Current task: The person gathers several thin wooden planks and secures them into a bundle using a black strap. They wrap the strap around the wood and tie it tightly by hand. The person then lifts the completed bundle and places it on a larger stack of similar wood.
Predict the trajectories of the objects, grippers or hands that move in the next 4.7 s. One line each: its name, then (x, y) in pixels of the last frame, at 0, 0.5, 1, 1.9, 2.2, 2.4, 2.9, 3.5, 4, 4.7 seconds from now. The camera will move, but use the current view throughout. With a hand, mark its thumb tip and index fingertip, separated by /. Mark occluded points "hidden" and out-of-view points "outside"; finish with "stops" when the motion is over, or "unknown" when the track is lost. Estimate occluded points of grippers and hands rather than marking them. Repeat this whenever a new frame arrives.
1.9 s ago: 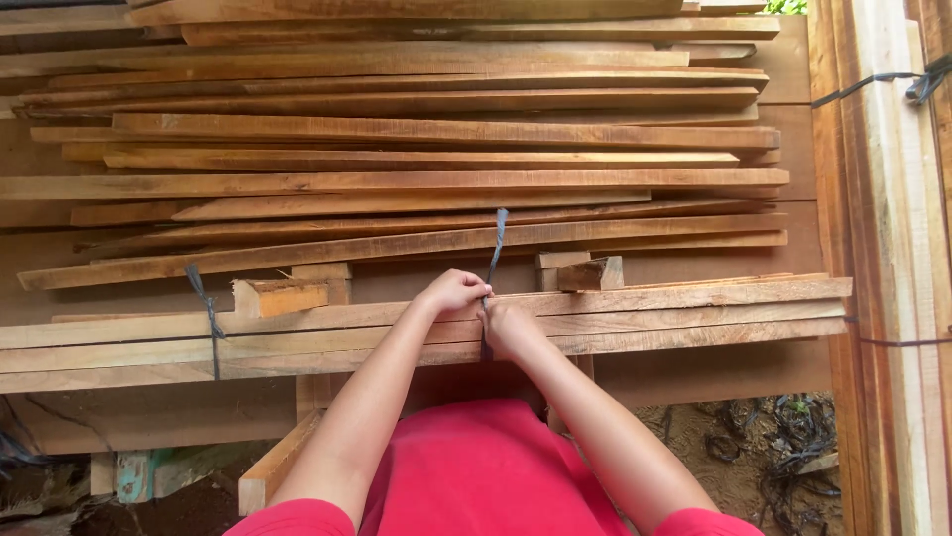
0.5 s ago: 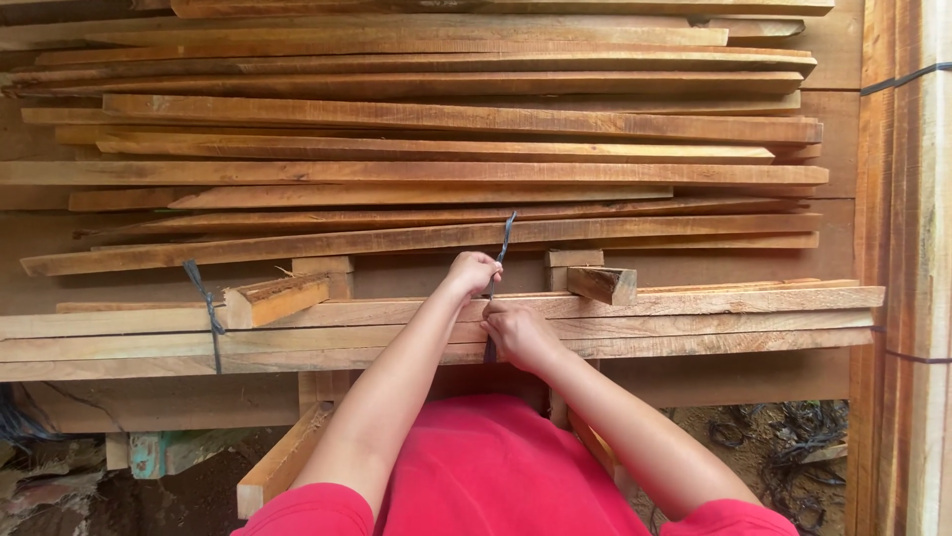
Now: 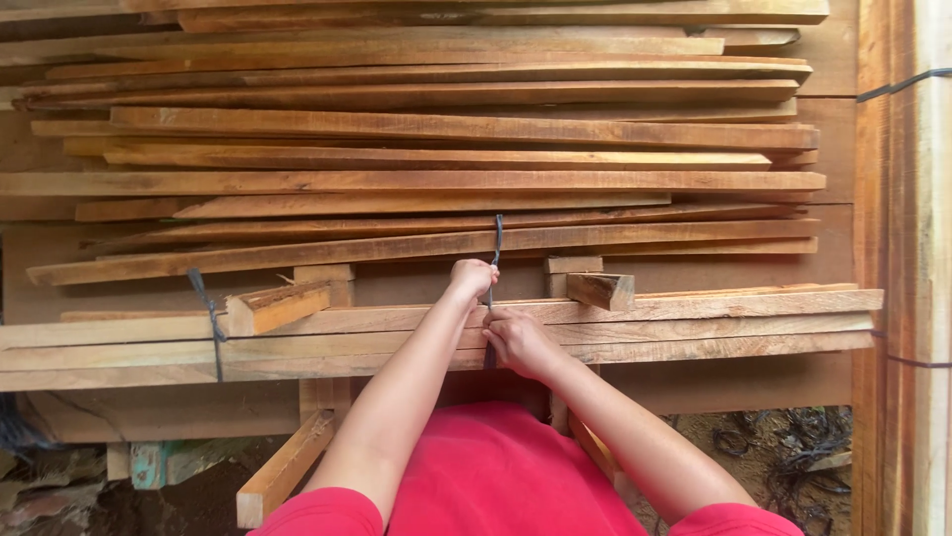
left hand: (494, 270)/(498, 275) (487, 265)/(492, 276) (489, 300)/(489, 301) (498, 307)/(495, 294) (497, 304)/(491, 298) (497, 302)/(493, 296) (482, 283)/(482, 287) (486, 286)/(511, 270) (486, 293)/(495, 294) (498, 297)/(499, 293)
right hand: (484, 334)/(496, 344) (499, 322)/(502, 327) (501, 314)/(508, 335) (502, 302)/(506, 327) (502, 299)/(504, 324) (502, 297)/(504, 322) (494, 289)/(491, 304) (503, 290)/(494, 297) (501, 293)/(492, 291) (500, 303)/(499, 289)

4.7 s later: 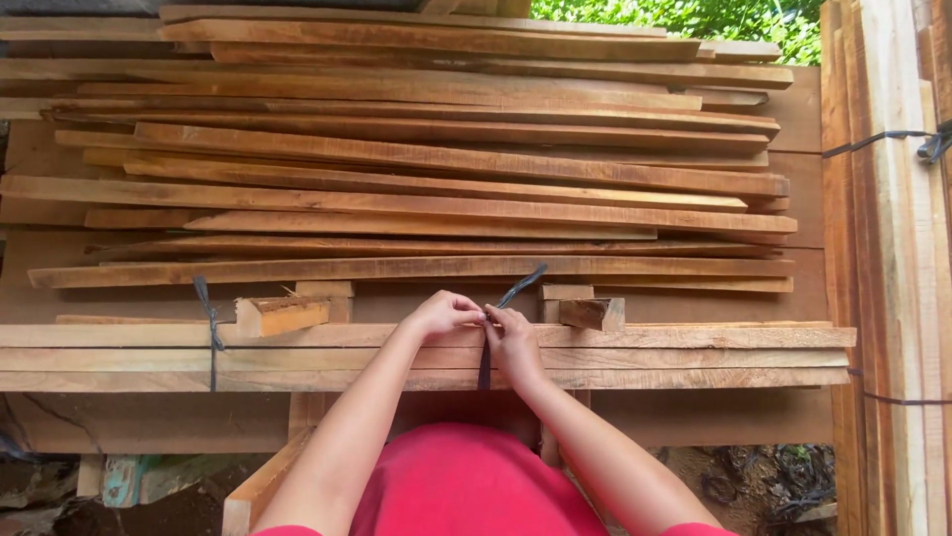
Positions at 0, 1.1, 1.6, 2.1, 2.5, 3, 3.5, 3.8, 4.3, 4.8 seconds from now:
bundle of pale wooden planks: (425, 357) (425, 357) (425, 357) (425, 357) (425, 357) (425, 357) (425, 357) (433, 356) (405, 344) (399, 345)
left hand: (484, 321)/(485, 317) (481, 315)/(482, 316) (489, 302)/(486, 304) (498, 309)/(491, 313) (491, 301)/(493, 307) (493, 293)/(493, 302) (491, 295)/(487, 307) (415, 303)/(397, 292) (410, 302)/(398, 312) (411, 314)/(401, 323)
right hand: (486, 326)/(484, 312) (488, 327)/(496, 327) (488, 345)/(499, 348) (488, 337)/(500, 341) (483, 344)/(494, 343) (484, 333)/(495, 338) (490, 339)/(499, 333) (505, 355)/(513, 311) (432, 332)/(477, 316) (428, 343)/(469, 331)

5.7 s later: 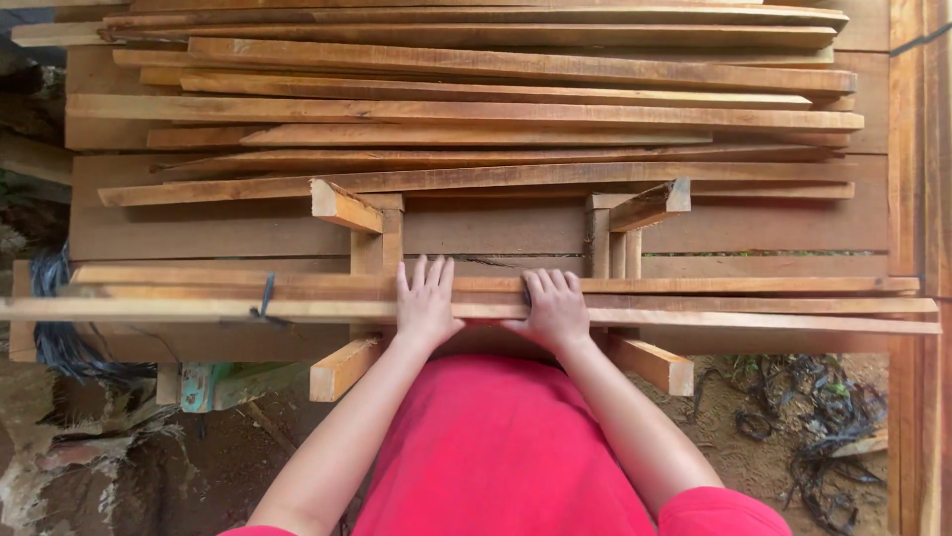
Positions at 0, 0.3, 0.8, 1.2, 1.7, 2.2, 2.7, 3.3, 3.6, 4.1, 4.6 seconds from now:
bundle of pale wooden planks: (469, 301) (451, 313) (450, 317) (455, 320) (457, 325) (455, 331) (454, 334) (447, 330) (440, 327) (442, 324) (439, 309)
left hand: (456, 326)/(448, 262) (444, 327)/(442, 284) (433, 332)/(440, 289) (423, 331)/(434, 279) (437, 340)/(437, 302) (434, 352)/(442, 378) (386, 314)/(417, 325) (391, 326)/(405, 331) (369, 334)/(404, 328) (389, 327)/(413, 318) (373, 306)/(405, 323)
right hand: (504, 325)/(524, 274) (493, 340)/(508, 288) (511, 345)/(511, 294) (513, 339)/(519, 304) (515, 340)/(523, 308) (483, 323)/(523, 326) (481, 311)/(521, 322) (474, 309)/(516, 319) (455, 302)/(479, 314) (447, 315)/(471, 298) (474, 329)/(483, 293)

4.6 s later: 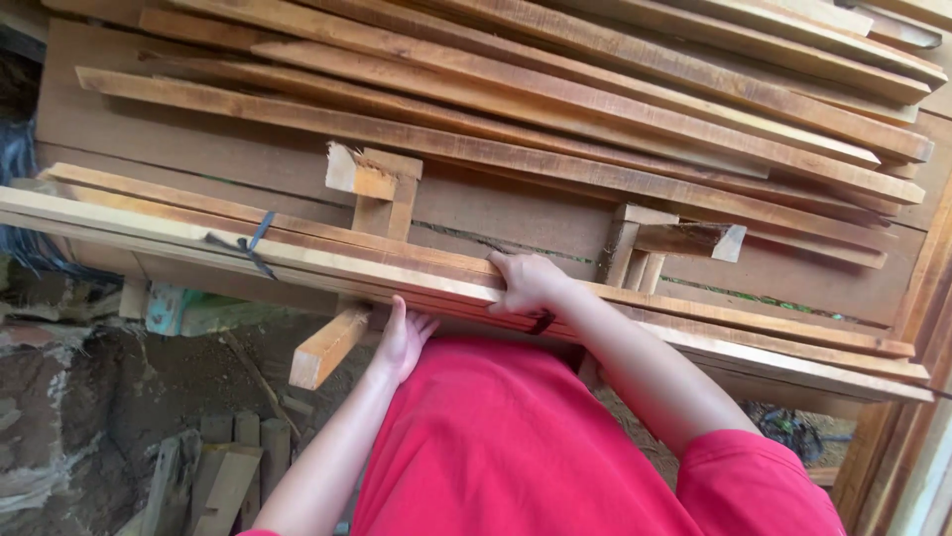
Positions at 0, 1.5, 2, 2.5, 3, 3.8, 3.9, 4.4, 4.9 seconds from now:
bundle of pale wooden planks: (461, 289) (469, 257) (463, 257) (460, 257) (460, 256) (456, 240) (459, 237) (525, 272) (723, 372)
black strap: (541, 323) (540, 292) (540, 275) (539, 272) (540, 264) (533, 247) (538, 247) (657, 289) (826, 449)
left hand: (391, 280)/(415, 296) (378, 248)/(394, 251) (375, 242)/(393, 242) (370, 242)/(392, 243) (346, 248)/(385, 248) (347, 230)/(378, 234) (348, 229)/(379, 232) (392, 270)/(420, 244) (697, 371)/(658, 306)
right hand: (491, 311)/(501, 273) (543, 306)/(523, 233) (554, 295)/(545, 233) (530, 308)/(542, 231) (534, 255)/(552, 250) (521, 233)/(532, 238) (531, 223)/(540, 226) (652, 273)/(649, 260) (849, 435)/(817, 420)

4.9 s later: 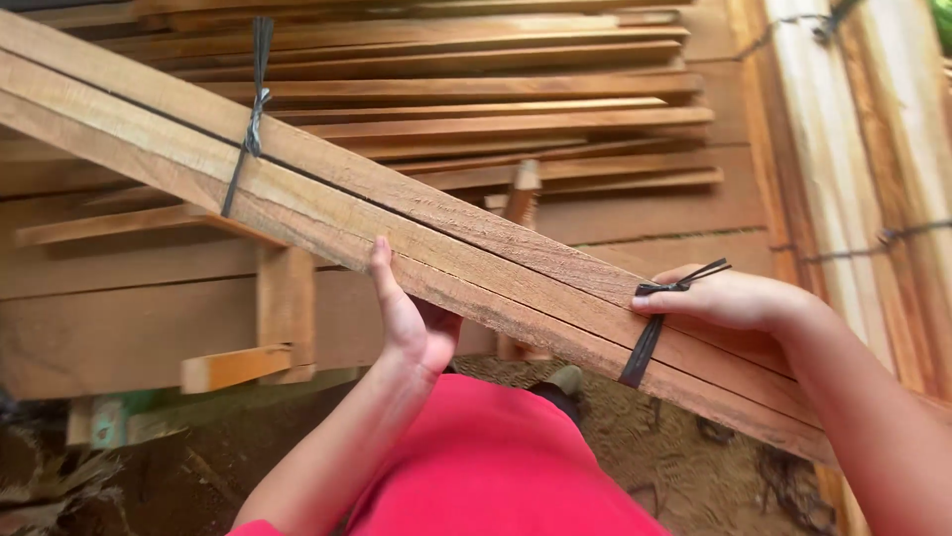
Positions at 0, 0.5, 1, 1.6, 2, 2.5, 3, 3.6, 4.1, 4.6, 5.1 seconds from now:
bundle of pale wooden planks: (483, 271) (608, 328) (603, 303) (585, 246) (588, 245) (598, 239) (619, 239) (618, 242) (608, 234) (649, 265) (792, 225)
black strap: (649, 331) (749, 482) (671, 426) (688, 356) (692, 343) (698, 336) (727, 327) (741, 330) (722, 330) (723, 348) (844, 317)
left hand: (375, 246)/(418, 235) (651, 279)/(615, 299) (694, 234)/(627, 247) (666, 169)/(611, 187) (665, 164)/(614, 185) (682, 162)/(627, 181) (673, 182)/(639, 176) (651, 187)/(631, 178) (655, 182)/(627, 178) (583, 163)/(576, 154) (531, 216)/(534, 210)
right hand: (645, 303)/(644, 310) (764, 458)/(746, 470) (661, 402)/(636, 407) (661, 334)/(631, 343) (664, 325)/(639, 326) (663, 320)/(637, 333) (616, 378)/(672, 351) (635, 371)/(687, 350) (635, 352)/(677, 336) (665, 371)/(704, 352) (679, 362)/(708, 328)

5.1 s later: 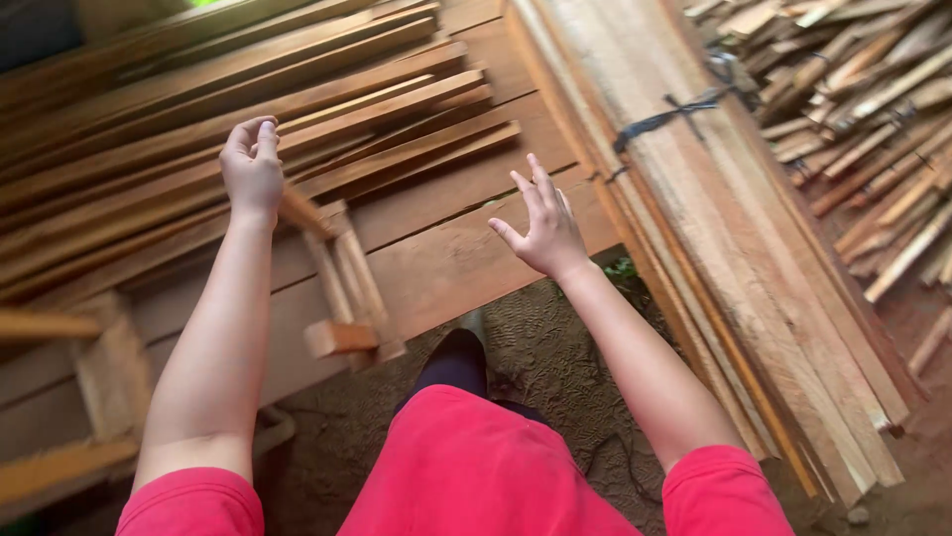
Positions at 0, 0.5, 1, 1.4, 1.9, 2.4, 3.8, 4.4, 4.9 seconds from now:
thin brown wooden planks: hidden (198, 128) (198, 128) (198, 128) (198, 128) (198, 128) (198, 128) (212, 138) (208, 168)
left hand: (266, 125)/(273, 118) (66, 257)/(66, 255) (15, 252)/(33, 260) outside/(3, 259) (41, 263)/(57, 268) (24, 267)/(46, 293) (146, 132)/(127, 124) (169, 140)/(153, 138) (169, 179)/(159, 173)
right hand: (491, 224)/(513, 175) (288, 198)/(293, 157) (256, 137)/(282, 131) (256, 135)/(282, 131) (248, 134)/(277, 130) (257, 138)/(285, 134) (209, 93)/(205, 51) (226, 106)/(236, 75) (223, 136)/(235, 104)

